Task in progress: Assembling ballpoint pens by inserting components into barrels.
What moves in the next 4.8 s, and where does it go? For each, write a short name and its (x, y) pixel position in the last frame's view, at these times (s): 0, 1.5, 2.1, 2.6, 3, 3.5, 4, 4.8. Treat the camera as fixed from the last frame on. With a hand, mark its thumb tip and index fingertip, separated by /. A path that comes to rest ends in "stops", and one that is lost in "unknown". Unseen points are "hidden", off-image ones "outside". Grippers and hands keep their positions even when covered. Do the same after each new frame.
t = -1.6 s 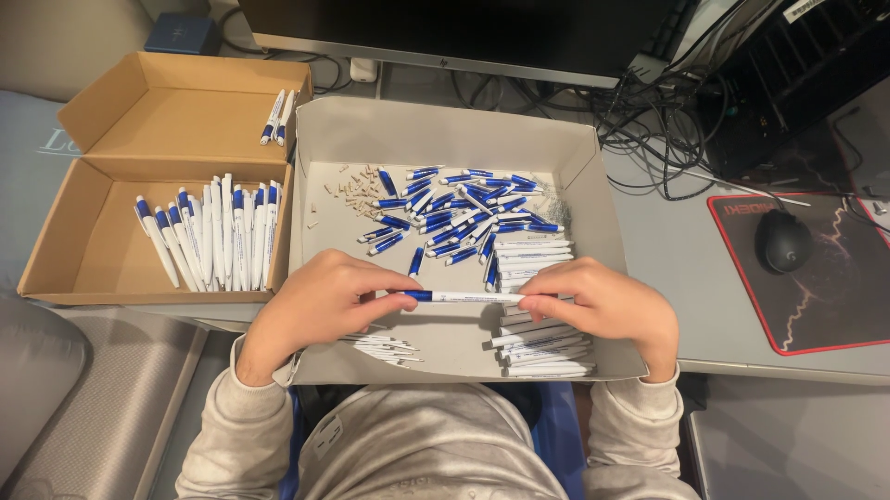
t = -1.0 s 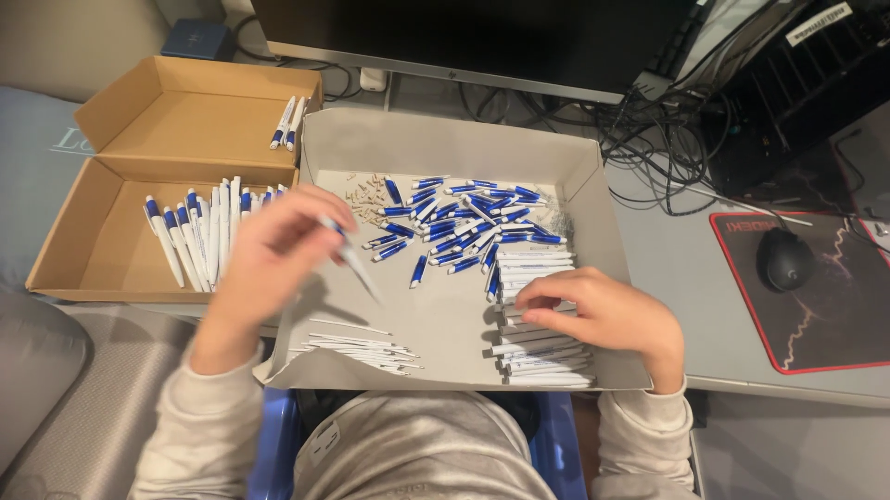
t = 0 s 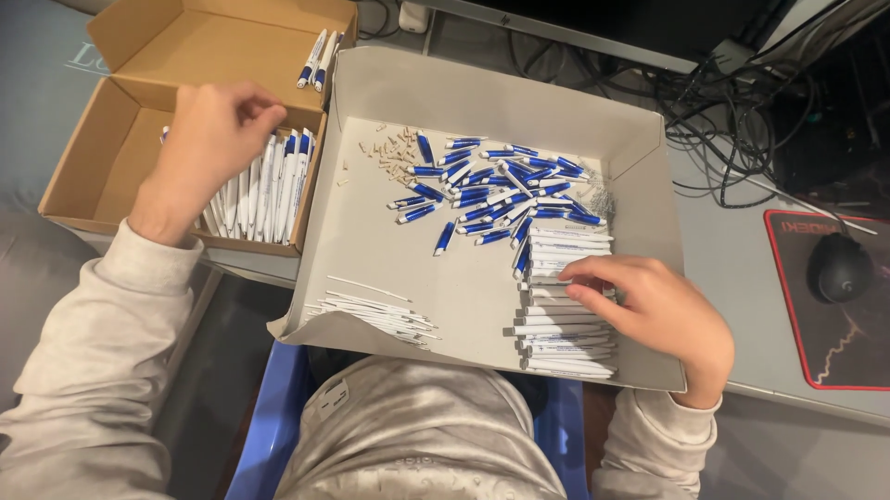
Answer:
thin white ink refill: hidden hidden (385, 291) (388, 293) (424, 265) (470, 256) (476, 252) (478, 251)
left hand: (280, 110)/(280, 115) (367, 296)/(364, 291) (369, 281)/(357, 283) (369, 278)/(360, 281) (399, 268)/(400, 263) (451, 255)/(449, 262) stops
right hand: (574, 290)/(563, 282) (572, 281)/(560, 280) (593, 200)/(581, 199) (586, 205)/(584, 204) (581, 184)/(582, 186) (533, 246)/(519, 248) (528, 249)/(514, 249) (525, 249)/(506, 246)

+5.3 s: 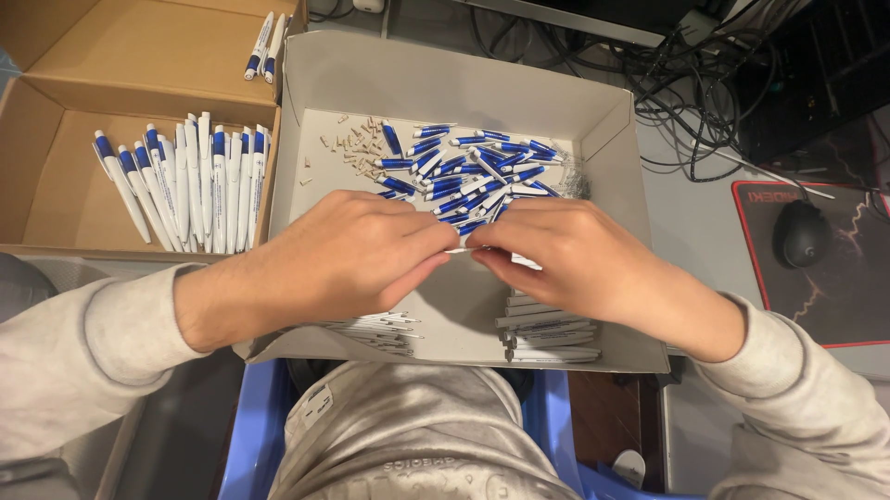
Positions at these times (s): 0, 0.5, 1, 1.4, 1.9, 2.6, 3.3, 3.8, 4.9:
thin white ink refill: (456, 251) (460, 235) (437, 235) (443, 242) (436, 242) (444, 248) (443, 240) (448, 249) (472, 221)
small metal spring: (467, 250) (476, 235) (454, 236) (455, 245) (453, 244) (453, 248) (451, 240) (456, 249) hidden
white pen barrel: hidden hidden (522, 218) (522, 218) (522, 218) (525, 211) (529, 195) (492, 254) (476, 255)
left hand: (443, 249)/(436, 255) (426, 240)/(464, 221) (429, 243)/(439, 229) (429, 240)/(426, 241) (424, 246)/(425, 236) (425, 254)/(410, 255) (424, 250)/(404, 251) (426, 255)/(406, 256) (463, 239)/(469, 181)
right hand: (481, 246)/(468, 248) (523, 210)/(516, 195) (537, 217)/(537, 220) (551, 210)/(562, 225) (546, 211)/(546, 220) (541, 208)/(548, 216) (540, 204)/(544, 197) (511, 266)/(506, 257) (475, 271)/(476, 256)

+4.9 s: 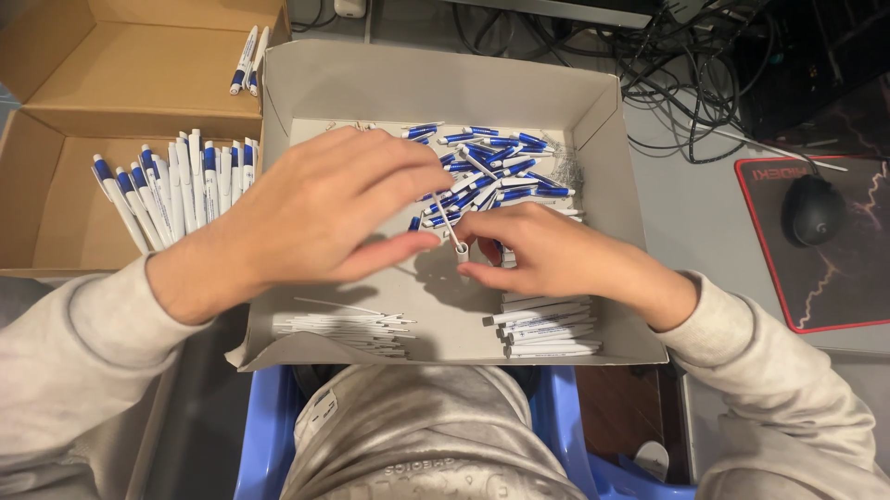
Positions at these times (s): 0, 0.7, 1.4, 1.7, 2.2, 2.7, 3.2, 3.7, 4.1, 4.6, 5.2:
left hand: (438, 240)/(442, 181) (381, 187)/(368, 186) (355, 178)/(355, 172) (356, 176)/(352, 171) (361, 166)/(352, 161) (363, 160)/(368, 150) (356, 206)/(362, 196) (355, 198)/(363, 195) (422, 238)/(428, 235) (444, 253)/(444, 259) (446, 258)/(447, 262)
right hand: (462, 271)/(463, 256) (467, 272)/(460, 265) (460, 274)/(451, 270) (461, 271)/(452, 267) (465, 270)/(448, 266) (466, 272)/(448, 269) (465, 272)/(446, 269) (464, 275)/(449, 271) (468, 275)/(457, 272) (468, 275)/(470, 279) (469, 275)/(472, 279)

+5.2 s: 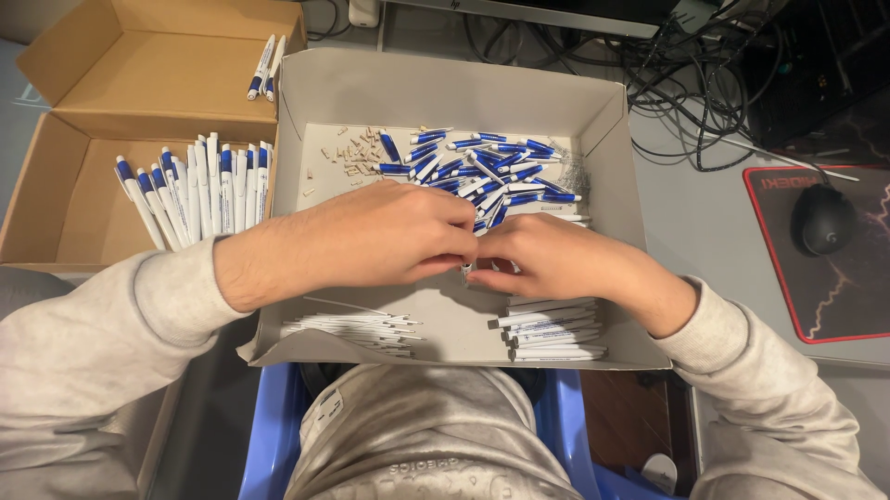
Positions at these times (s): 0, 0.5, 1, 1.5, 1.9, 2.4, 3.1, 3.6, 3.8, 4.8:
blue pen top with white clip: (419, 236) (419, 236) (419, 236) (419, 236) (419, 236) (419, 236) (419, 236) (419, 236) (419, 236) (443, 227)
left hand: (452, 258)/(453, 262) (452, 260)/(453, 262) (453, 260)/(455, 266) (462, 261)/(464, 273) (461, 253)/(470, 266) (463, 258)/(465, 266) (466, 257)/(455, 268) (456, 269)/(475, 257) (444, 238)/(458, 217) (425, 221)/(425, 208)
right hand: (475, 276)/(478, 280) (476, 278)/(473, 276) (473, 278)/(480, 283) (474, 275)/(481, 283) (474, 275)/(480, 283) (475, 275)/(477, 281) (476, 273)/(483, 280) (479, 274)/(484, 277) (473, 276)/(466, 279) (474, 273)/(460, 274)

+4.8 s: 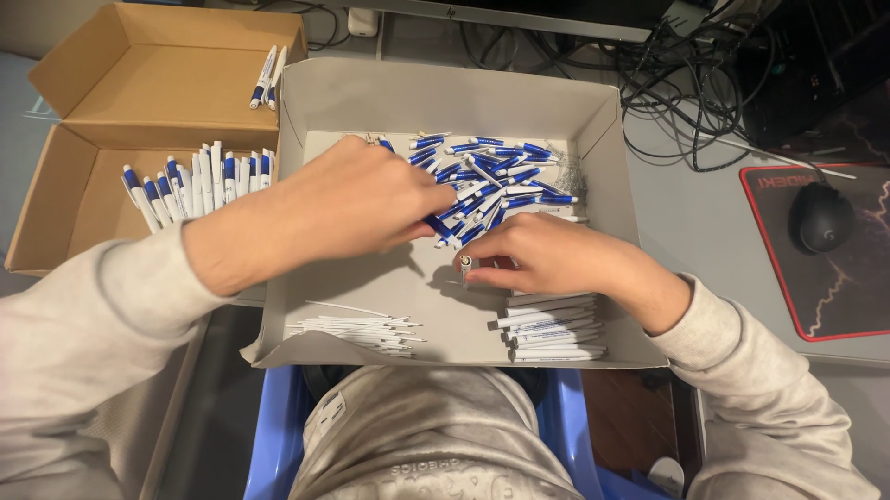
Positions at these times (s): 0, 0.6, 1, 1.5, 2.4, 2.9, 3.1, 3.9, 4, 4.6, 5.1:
white pen barrel: (464, 269) (466, 271) (466, 272) (467, 274) (467, 260) (466, 270) (470, 266) (492, 263) (492, 266) (484, 263) (491, 269)
blue pen top with white clip: (439, 228) (464, 252) (465, 257) (467, 260) (426, 258) (422, 269) (422, 268) (433, 265) (432, 271) (414, 269) (411, 271)
left hand: (422, 223)/(422, 210) (423, 228)/(433, 240) (425, 231)/(438, 243) (434, 237)/(451, 249) (424, 265)/(436, 247) (425, 289)/(444, 273) (426, 282)/(450, 269) (431, 280)/(455, 259) (448, 288)/(462, 263) (403, 277)/(452, 247) (394, 282)/(395, 264)
right hand: (472, 274)/(458, 275) (469, 283)/(502, 278) (470, 282)/(502, 279) (471, 282)/(499, 279) (478, 255)/(465, 262) (476, 265)/(462, 282) (475, 263)/(453, 268) (480, 265)/(471, 261) (478, 267)/(474, 258) (525, 261)/(501, 256) (540, 275)/(512, 251)

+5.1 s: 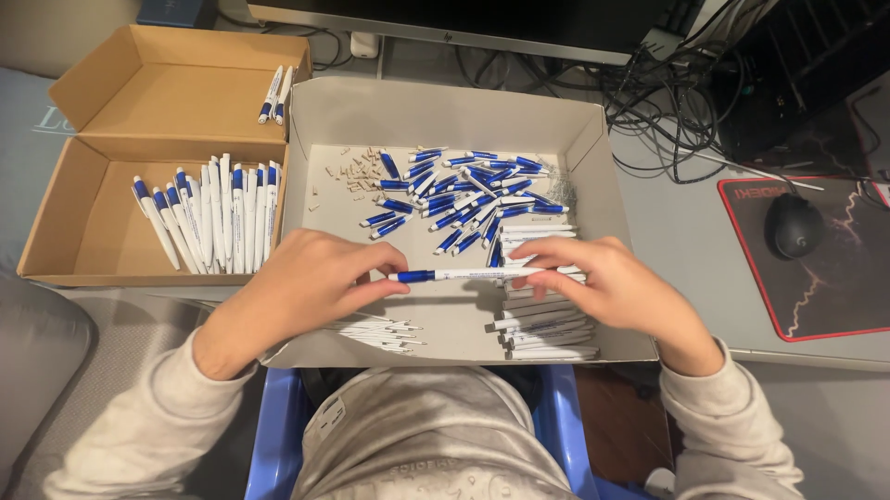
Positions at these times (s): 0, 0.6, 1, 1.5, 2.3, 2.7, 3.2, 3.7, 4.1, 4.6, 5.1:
left hand: (398, 287)/(399, 270) (411, 284)/(421, 275) (412, 287)/(421, 280) (410, 288)/(422, 281) (411, 299)/(425, 287) (408, 291)/(424, 283) (403, 292)/(423, 288) stops
right hand: (536, 279)/(509, 257) (533, 282)/(517, 261) (533, 282)/(518, 273) (538, 283)/(521, 277) (539, 278)/(525, 282) (542, 273)/(529, 286) (544, 269)/(537, 289) (540, 280)/(536, 293) (538, 285)/(531, 289) (540, 286)/(531, 283) (538, 280)/(533, 296)

